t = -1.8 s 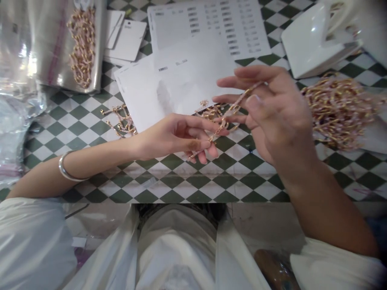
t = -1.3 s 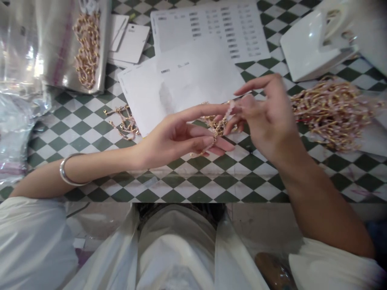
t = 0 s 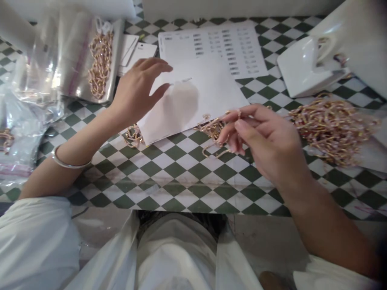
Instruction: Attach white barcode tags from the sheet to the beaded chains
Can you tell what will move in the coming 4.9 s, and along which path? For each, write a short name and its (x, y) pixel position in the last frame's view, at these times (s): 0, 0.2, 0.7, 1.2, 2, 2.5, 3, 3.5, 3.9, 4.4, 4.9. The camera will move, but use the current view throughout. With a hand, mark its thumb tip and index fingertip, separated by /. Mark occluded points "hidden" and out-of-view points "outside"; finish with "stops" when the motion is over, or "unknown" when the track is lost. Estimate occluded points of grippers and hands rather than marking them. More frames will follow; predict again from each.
pink and gold beaded chain: (225, 137) (223, 141) (218, 146) (233, 146) (234, 152) (235, 156) (252, 161) (253, 152) (255, 147) (254, 145) (258, 145)
white label backing sheet: (190, 95) (191, 96) (193, 116) (225, 124) (222, 139) (221, 137) (220, 133) (215, 125) (209, 123) (198, 123) (95, 80)
white barcode tag: (181, 81) (181, 81) (181, 81) (216, 115) (221, 128) (221, 130) (231, 126) (240, 115) (255, 106) (257, 117) (253, 115)
left hand: (168, 90)/(174, 72) (171, 102)/(166, 69) (177, 127)/(170, 79) (201, 142)/(191, 120) (214, 145)/(184, 143) (204, 140)/(188, 137) (209, 143)/(201, 118) (206, 141)/(199, 109) (203, 136)/(192, 105) (194, 129)/(180, 98) (72, 129)/(20, 84)
right hand: (232, 122)/(226, 121) (225, 126)/(228, 105) (218, 132)/(205, 118) (205, 143)/(200, 120) (200, 148)/(199, 143) (205, 148)/(211, 147) (234, 129)/(244, 143) (270, 105)/(277, 125) (292, 100)/(301, 125) (283, 105)/(295, 132) (289, 105)/(289, 122)

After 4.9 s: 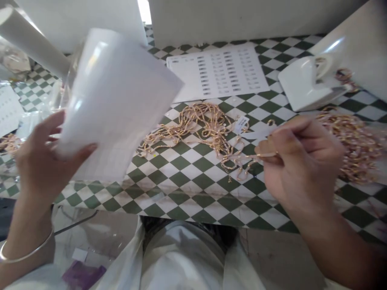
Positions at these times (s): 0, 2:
white label backing sheet: (115, 105) (79, 176)
white barcode tag: (249, 132) (240, 137)
right hand: (272, 129)/(278, 142) (259, 134)/(263, 141)

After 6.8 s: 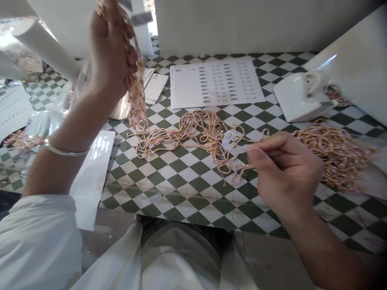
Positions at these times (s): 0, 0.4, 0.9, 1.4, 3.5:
bunch of tagged beaded chains: (134, 81) (159, 86) (161, 83) stops
stack of clear plastic bags: (118, 101) (118, 101) (118, 101) (116, 86) (114, 84)
left hand: outside/(125, 23) (170, 57)/(165, 62) (130, 95)/(118, 84) (124, 102)/(111, 92) (114, 87)/(101, 62)

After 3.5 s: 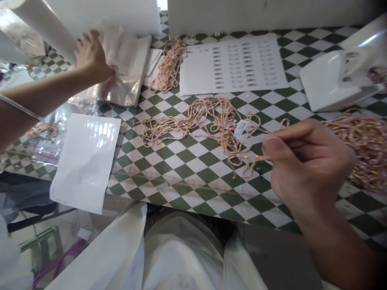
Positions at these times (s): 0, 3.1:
left hand: (119, 71)/(104, 42) (158, 80)/(153, 58)
right hand: (261, 135)/(264, 140) (253, 135)/(258, 140)

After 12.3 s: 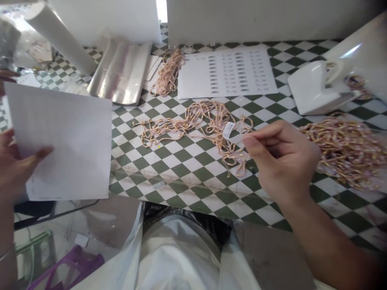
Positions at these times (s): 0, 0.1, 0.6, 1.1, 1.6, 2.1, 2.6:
white label backing sheet: (64, 143) (76, 135) (94, 128) stops
left hand: (54, 149)/(28, 124) (63, 144)/(33, 116) (76, 132)/(51, 106) (87, 129)/(68, 105) (105, 117)/(94, 94) (209, 149)/(227, 123) (216, 148)/(217, 144)

